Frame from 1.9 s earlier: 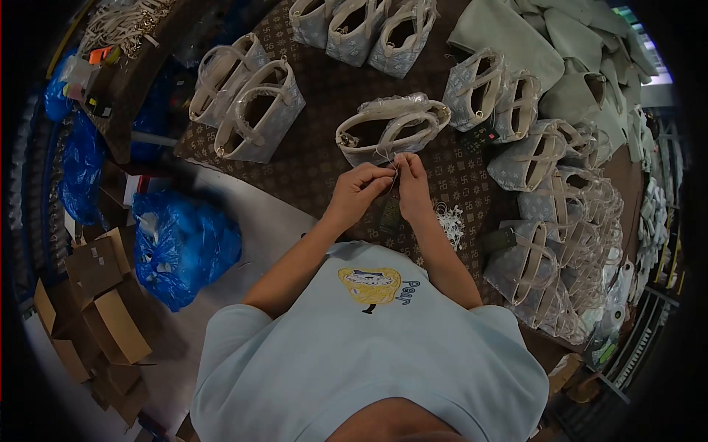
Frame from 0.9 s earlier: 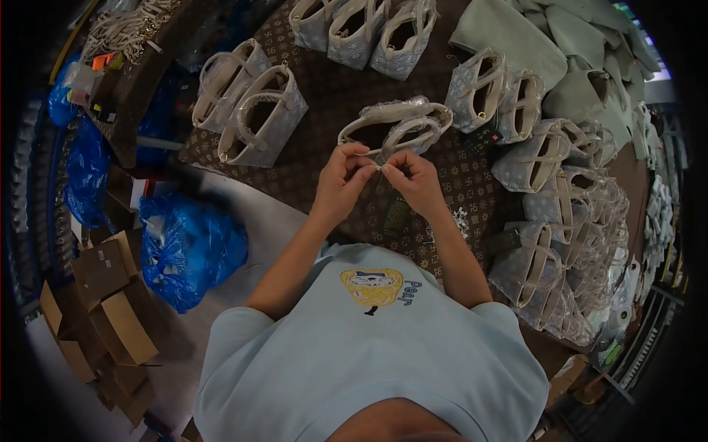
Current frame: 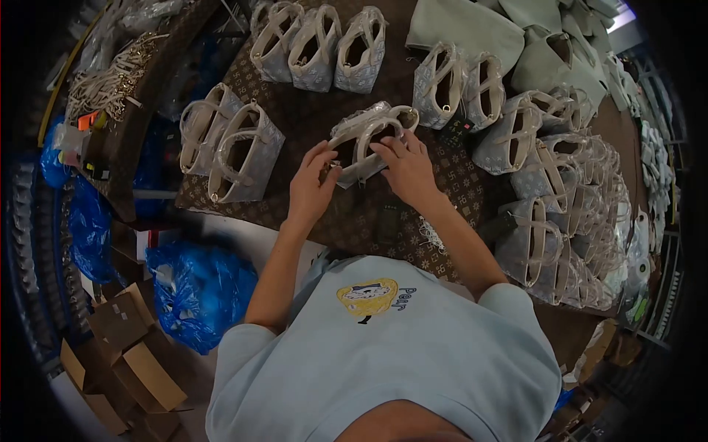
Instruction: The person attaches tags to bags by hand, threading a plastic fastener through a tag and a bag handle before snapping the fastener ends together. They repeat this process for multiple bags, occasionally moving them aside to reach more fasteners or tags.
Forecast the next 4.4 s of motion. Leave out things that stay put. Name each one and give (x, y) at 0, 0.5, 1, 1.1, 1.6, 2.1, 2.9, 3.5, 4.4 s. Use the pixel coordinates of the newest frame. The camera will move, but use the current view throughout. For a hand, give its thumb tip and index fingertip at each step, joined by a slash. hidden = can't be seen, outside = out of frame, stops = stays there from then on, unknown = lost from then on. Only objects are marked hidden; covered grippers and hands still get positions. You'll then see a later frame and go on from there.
grey patterned handbag: (372, 141) (463, 145) (464, 151) stops
grey patterned handbag: (361, 53) (363, 51) (361, 136) (365, 144) stops
dark green hang tag: (333, 169) (379, 168) (424, 169) stops
dark green hang tag: (388, 224) (388, 224) (388, 224) (388, 224) (382, 224) (357, 240) (378, 244) (376, 234) (367, 246)
white plastic tag fastener: hidden hidden hidden hidden hidden (459, 240) (391, 208) (395, 212) (379, 215)
left hand: (335, 167)/(329, 152) (360, 86)/(358, 69) (327, 166)/(329, 159) (326, 169)/(330, 159) (379, 223)/(380, 207) (376, 216)/(383, 201) (392, 217)/(395, 218) (369, 230)/(376, 211) (360, 233)/(370, 214)
right hand: (388, 163)/(380, 149) (465, 164)/(469, 152) (416, 217)/(429, 202) (392, 216)/(406, 199) (394, 231)/(402, 228) (460, 244)/(465, 243) (415, 255)/(417, 246) (407, 215)/(401, 216) (379, 216)/(383, 216)

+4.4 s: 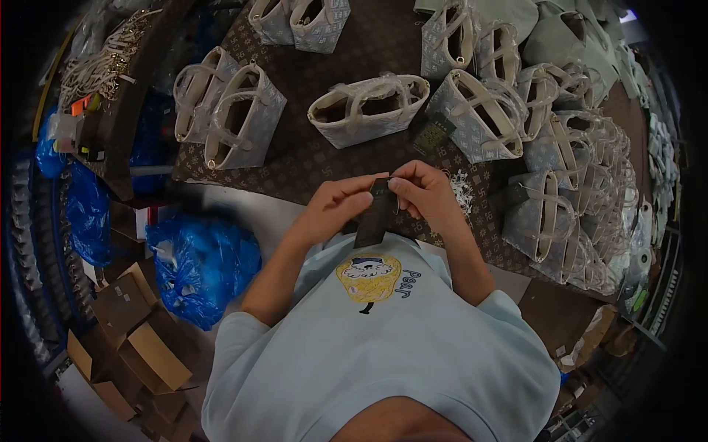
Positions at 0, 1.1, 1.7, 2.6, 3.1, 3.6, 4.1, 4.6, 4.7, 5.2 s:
grey patterned handbag: (368, 110) (368, 110) (370, 105) (362, 105) (362, 105) (362, 105) (362, 105) (363, 107) (370, 104) (398, 22)
dark green hang tag: (375, 212) (376, 184) (397, 184) (354, 148) (366, 146) (347, 135) (344, 135) (343, 142) (337, 141) (367, 30)
white plastic tag fastener: (391, 178) (378, 151) (389, 157) (347, 121) (359, 126) (353, 142) (352, 141) hidden hidden hidden
left hand: (370, 196)/(380, 176) (365, 161)/(370, 156) (347, 113)/(346, 110) (342, 130)/(350, 141) (353, 129)/(362, 131) (345, 148)/(356, 144) (347, 149)/(357, 147) (321, 139)/(333, 139) (313, 140)/(322, 138) (316, 123)/(311, 114)
right hand: (391, 178)/(395, 178) (375, 166)/(371, 163) (363, 111)/(366, 109) (356, 129)/(351, 120) (369, 134)/(367, 135) (361, 139)/(359, 137) (360, 141)/(360, 140) (382, 132)/(376, 105) (393, 125)/(387, 106) (397, 21)/(398, 7)

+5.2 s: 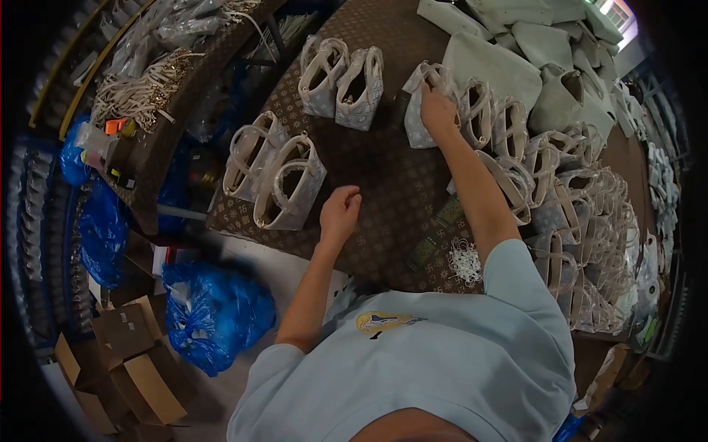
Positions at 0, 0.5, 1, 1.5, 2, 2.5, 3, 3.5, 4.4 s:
grey patterned handbag: (360, 90) (364, 95) (398, 171) stops
dark green hang tag: (426, 250) (426, 250) (426, 250) (422, 248) (436, 249) (434, 258) (422, 267) (420, 264) (431, 263)
white plastic tag fastener: hidden hidden hidden hidden hidden hidden (480, 280) (500, 259) (467, 256)
left hand: (358, 197)/(353, 188) (361, 122)/(356, 111) (379, 199)/(381, 184) (410, 249)/(414, 240) (428, 244)/(429, 232) (428, 241)/(426, 232) (423, 251)/(423, 251) (417, 253)/(423, 248) (426, 254)/(428, 234)
right hand: (426, 104)/(427, 90) (456, 238)/(459, 225) (437, 246)/(450, 235) (440, 244)/(446, 245) (445, 248)/(446, 248) (446, 255)/(449, 257) (484, 285)/(492, 283) (513, 260)/(508, 252) (475, 261)/(478, 242)

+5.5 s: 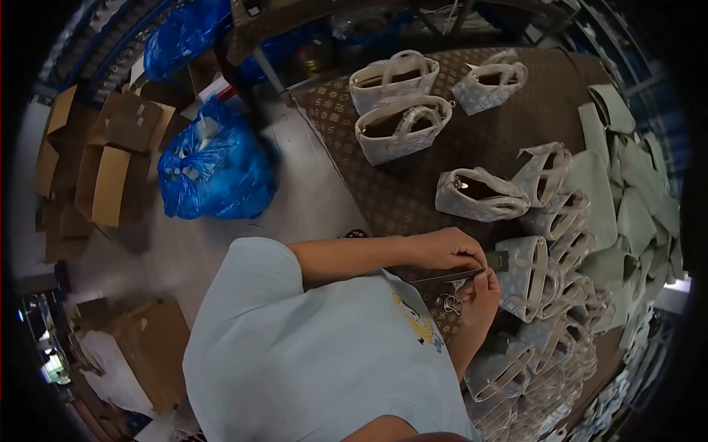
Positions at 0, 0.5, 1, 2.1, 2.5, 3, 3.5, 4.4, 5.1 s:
grey patterned handbag: (480, 196) (480, 196) (484, 198) (501, 194) stops
dark green hang tag: (442, 277) (450, 262) (457, 249) (475, 223) (480, 225) (472, 230) (471, 224) (476, 227) (468, 215)
white plastic tag fastener: (482, 272) (477, 258) (472, 245) (491, 204) (488, 212) (480, 215) (475, 214) (487, 216) (470, 197)
left hand: (475, 267)/(483, 267) (474, 235)/(477, 233) (456, 178)/(465, 174) (484, 201)/(486, 200) (473, 215)/(471, 224) (475, 219)/(476, 222) (463, 216)/(467, 209) (482, 214)/(483, 219) (465, 190)/(465, 193)
right hand: (481, 271)/(477, 276) (477, 238)/(482, 231) (494, 211)/(490, 211) (493, 211)/(497, 199) (496, 210)/(496, 206) (488, 221)/(489, 218) (483, 219)/(485, 214) (489, 219)/(494, 218) (472, 225)/(473, 222)

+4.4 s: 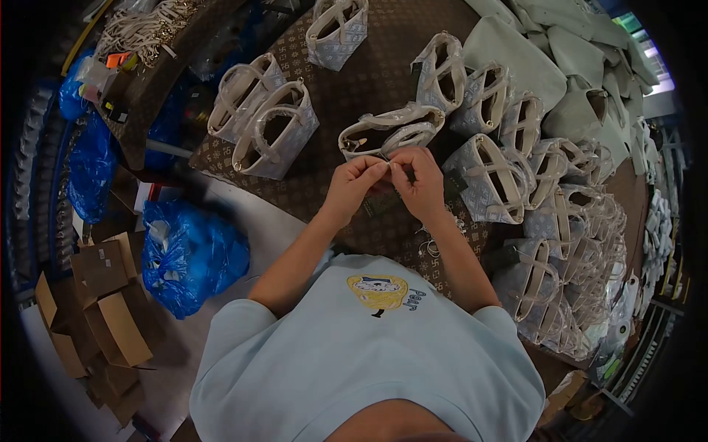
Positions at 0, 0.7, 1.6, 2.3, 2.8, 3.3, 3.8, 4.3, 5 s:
grey patterned handbag: (392, 131) (392, 131) (392, 132) (386, 134) (386, 134) (386, 134) (386, 134) (388, 135) (395, 78)
dark green hang tag: (384, 181) (371, 173) (363, 182) (371, 176) (370, 177) (371, 178) (371, 180) (357, 158) (361, 60)
white plastic tag fastener: (388, 162) (361, 156) (356, 163) (369, 160) (368, 161) (371, 161) (371, 162) hidden hidden
left hand: (381, 165)/(389, 168) (351, 154)/(355, 155) (351, 161)/(355, 163) (356, 161)/(362, 163) (358, 162)/(364, 165) (360, 163)/(368, 164) (364, 165)/(370, 168) (349, 144)/(358, 141) (332, 43)/(323, 31)
right hand: (393, 164)/(396, 160) (388, 176)/(389, 172) (382, 164)/(386, 134) (383, 160)/(375, 152) (379, 163)/(375, 148) (379, 163)/(378, 150) (377, 167)/(378, 140) (395, 157)/(401, 134) (395, 66)/(398, 67)

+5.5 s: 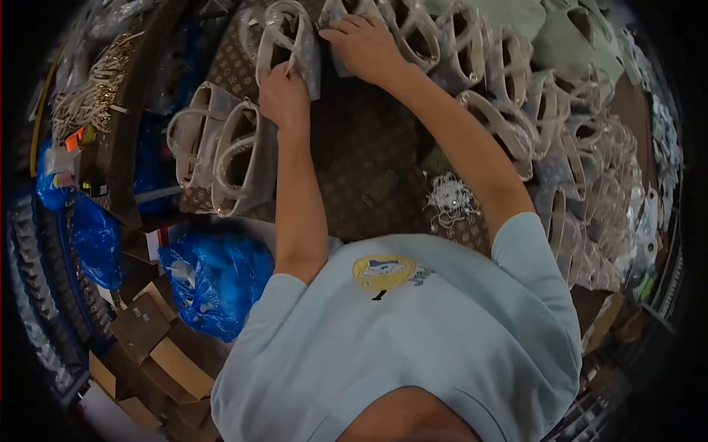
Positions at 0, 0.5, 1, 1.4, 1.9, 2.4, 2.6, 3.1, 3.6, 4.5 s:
grey patterned handbag: (348, 31) (356, 44) stops
grey patterned handbag: (288, 50) (357, 131) stops
dark green hang tag: (379, 188) (380, 195) (396, 221) (417, 245) (409, 244) (444, 240) (434, 258) (402, 238) (404, 222) (394, 228)
white plastic tag fastener: hidden hidden hidden hidden (468, 213) (455, 240) (433, 204) (436, 213) (414, 229) (406, 213)
left hand: (294, 72)/(293, 72) (341, 176)/(341, 164) (385, 214)/(389, 196) (418, 240)/(421, 237) (405, 226)/(409, 229) (437, 220)/(446, 220) (436, 249)/(440, 250) (400, 233)/(408, 230) (397, 241)/(400, 232) (392, 235)/(394, 214)
right hand: (342, 41)/(330, 28) (388, 190)/(404, 173) (398, 218)/(402, 214) (441, 232)/(439, 228) (475, 221)/(477, 221) (448, 250)/(444, 245) (446, 224)/(434, 227) (457, 209)/(445, 205) (403, 245)/(406, 240) (409, 220)/(416, 220)

